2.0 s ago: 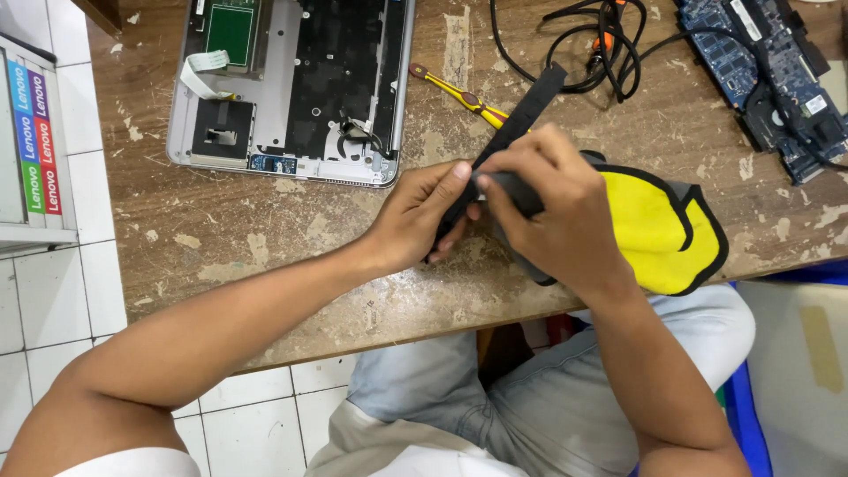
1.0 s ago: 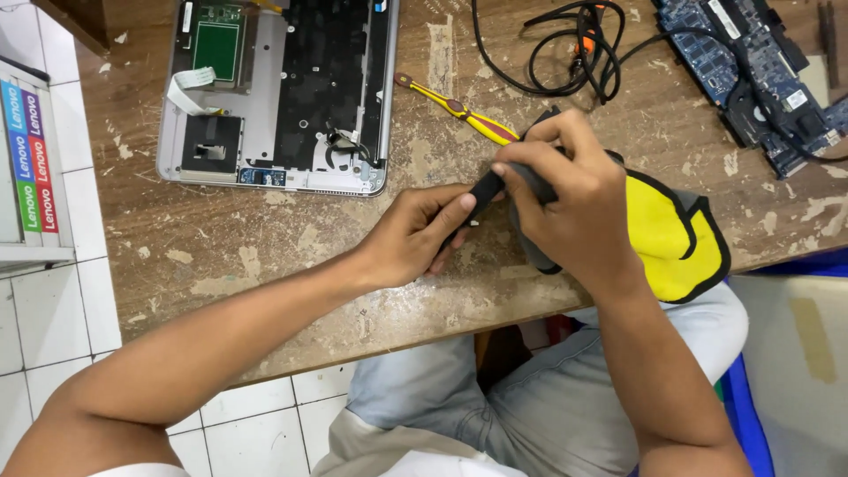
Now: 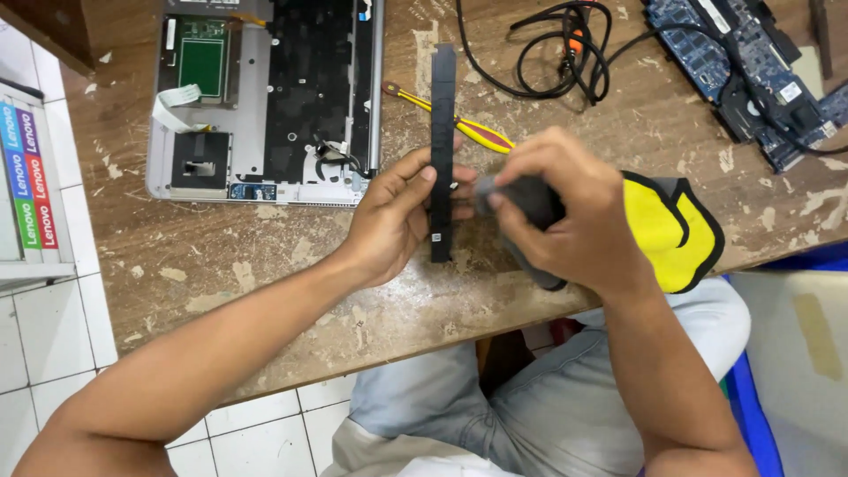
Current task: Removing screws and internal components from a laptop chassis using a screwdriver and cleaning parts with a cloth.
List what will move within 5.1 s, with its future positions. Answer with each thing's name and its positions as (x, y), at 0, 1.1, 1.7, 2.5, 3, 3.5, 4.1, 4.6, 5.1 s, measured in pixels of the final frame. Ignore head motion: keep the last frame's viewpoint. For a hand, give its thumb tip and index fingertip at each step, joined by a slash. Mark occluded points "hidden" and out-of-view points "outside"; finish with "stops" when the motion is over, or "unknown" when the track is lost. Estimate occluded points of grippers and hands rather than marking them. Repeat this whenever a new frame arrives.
long black plastic strip: (441, 152) (427, 152) (425, 144) (422, 149) (419, 147) (412, 145) stops
yellow and grey cloth: (643, 228) (592, 233) (597, 231) (603, 232) (608, 230) (617, 232) stops
left hand: (434, 172)/(459, 144) (424, 173)/(442, 134) (423, 171)/(439, 130) (422, 172)/(435, 130) (423, 170)/(432, 127) (420, 172)/(422, 124) stops
right hand: (495, 192)/(502, 184) (435, 231)/(435, 222) (441, 246)/(434, 234) (448, 223)/(443, 214) (445, 229)/(439, 220) (466, 204)/(466, 195) (467, 213)/(465, 206) (467, 209)/(458, 194) (464, 214)/(458, 193)

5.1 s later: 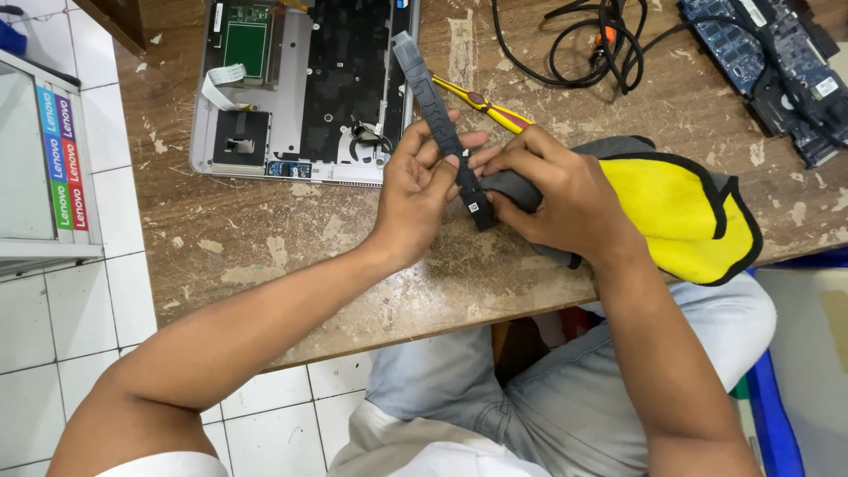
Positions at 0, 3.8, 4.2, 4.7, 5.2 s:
long black plastic strip: (444, 131) (475, 131) (470, 130) (472, 128) (415, 124)
yellow and grey cloth: (649, 207) (691, 187) stops
orange and black screwdriver: (606, 37) hidden hidden (562, 110) (542, 134)
silver laptop chassis: (307, 66) (307, 66) (307, 66) (307, 66) (308, 41)
left hand: (454, 158)/(454, 111) (473, 162)/(489, 129) (471, 160)/(485, 127) (455, 179)/(476, 152) (431, 137)/(397, 94)

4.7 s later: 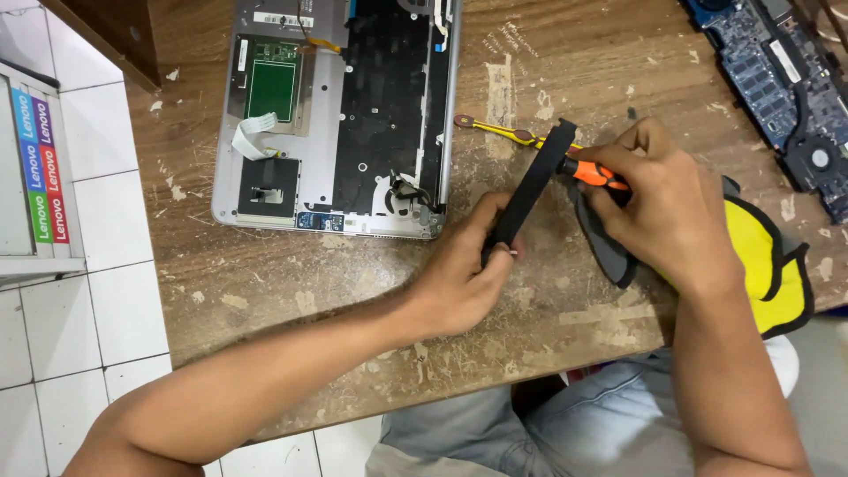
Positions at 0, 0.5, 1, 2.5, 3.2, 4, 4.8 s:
long black plastic strip: (523, 199) (458, 186) (429, 224) (509, 196) (497, 183) (487, 243) (475, 221)
orange and black screwdriver: (612, 179) (587, 199) (587, 195) (616, 177) (619, 173) (622, 169) (617, 180)
silver laptop chassis: (341, 86) (340, 89) (342, 88) (386, 93) (382, 83) (381, 96) (367, 91)
left hand: (505, 250)/(526, 222) (477, 202)/(439, 154) (448, 261)/(440, 165) (528, 214)/(498, 144) (519, 203)/(491, 136) (511, 266)/(479, 189) (466, 250)/(464, 167)
right hand: (594, 193)/(580, 158) (575, 199)/(553, 160) (566, 196)/(555, 160) (613, 183)/(588, 139) (596, 179)/(587, 139) (605, 167)/(595, 136) (598, 171)/(590, 149)

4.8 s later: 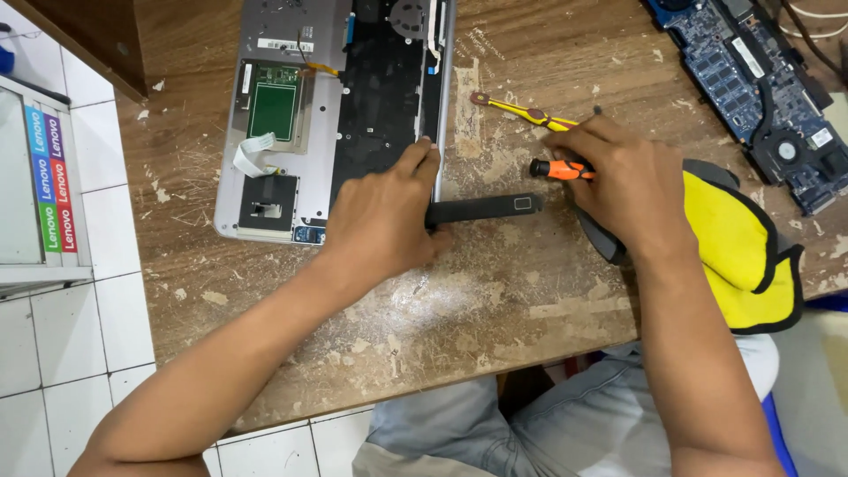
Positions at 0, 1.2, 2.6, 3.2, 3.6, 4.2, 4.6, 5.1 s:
long black plastic strip: (444, 212) (379, 215) (504, 187) (496, 200) (496, 205) (496, 230) (494, 240) (506, 248)
yellow and grey cloth: (709, 238) (709, 238) (771, 208) (674, 219) (731, 224) (674, 239) (665, 244) (686, 234)
orange and black screwdriver: (587, 172) (575, 195) (638, 107) stops
silver laptop chassis: (339, 90) (410, 90) (406, 103) stops
left hand: (434, 240)/(432, 160) (301, 224)/(397, 192) (508, 206)/(524, 201) (502, 209)/(519, 192) (496, 204)/(502, 226) (494, 212)/(498, 251) (490, 222)/(505, 257) (506, 240)/(497, 277)
right hand: (566, 163)/(557, 142) (558, 187)/(546, 166) (610, 178)/(617, 155) (617, 226)/(613, 196) (561, 211)/(561, 201) (529, 206)/(535, 190) (530, 207)/(528, 204) (677, 136)/(697, 138)

